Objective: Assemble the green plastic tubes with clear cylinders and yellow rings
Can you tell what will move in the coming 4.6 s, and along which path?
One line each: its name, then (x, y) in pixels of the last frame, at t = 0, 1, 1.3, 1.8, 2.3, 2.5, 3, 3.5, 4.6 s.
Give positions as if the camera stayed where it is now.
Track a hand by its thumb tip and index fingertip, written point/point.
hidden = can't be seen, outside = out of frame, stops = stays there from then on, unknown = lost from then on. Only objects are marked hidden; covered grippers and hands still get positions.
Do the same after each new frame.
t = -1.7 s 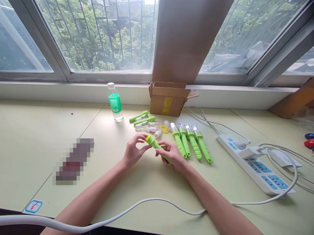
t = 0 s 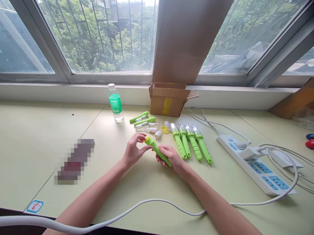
right hand: (158, 146)/(155, 154) (155, 153)/(155, 150) stops

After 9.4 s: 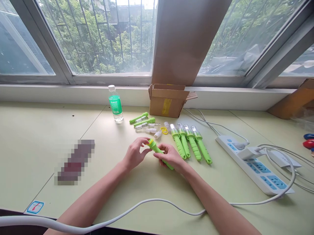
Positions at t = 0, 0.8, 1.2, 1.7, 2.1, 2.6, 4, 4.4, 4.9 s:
right hand: (153, 155)/(156, 152) (154, 154)/(156, 156) (154, 153)/(155, 152) (156, 151)/(155, 153) (156, 151)/(154, 153) (157, 149)/(153, 155) (156, 151)/(154, 150) (157, 151)/(154, 151) (157, 151)/(150, 150)

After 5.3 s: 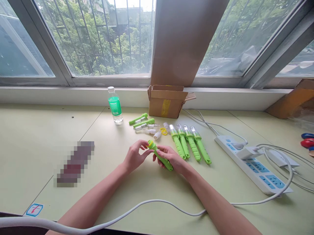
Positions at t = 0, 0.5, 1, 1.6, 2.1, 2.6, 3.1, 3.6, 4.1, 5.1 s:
left hand: (152, 151)/(149, 147) (152, 150)/(150, 144) (152, 148)/(149, 141) (147, 144)/(148, 141) (144, 141)/(145, 141) (144, 141)/(144, 141) (141, 138)/(141, 138) (142, 139)/(142, 140) (140, 137)/(140, 140) (146, 141)/(147, 137)

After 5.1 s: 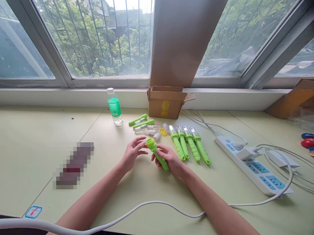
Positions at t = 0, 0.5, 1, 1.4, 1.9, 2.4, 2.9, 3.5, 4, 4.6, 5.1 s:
left hand: (146, 142)/(147, 138) (148, 145)/(153, 144) (146, 147)/(151, 144) (145, 148)/(149, 145) (145, 148)/(148, 145) (145, 148)/(150, 146) (144, 147)/(154, 143) (144, 147)/(153, 143) (145, 147)/(152, 145) stops
right hand: (156, 151)/(149, 147) (154, 151)/(148, 146) (153, 152)/(148, 150) (153, 154)/(148, 154) (154, 152)/(149, 153) (151, 156)/(151, 155) (153, 152)/(151, 160) (150, 157)/(149, 153) (152, 153)/(151, 158) (150, 156)/(151, 155) (152, 153)/(153, 160)

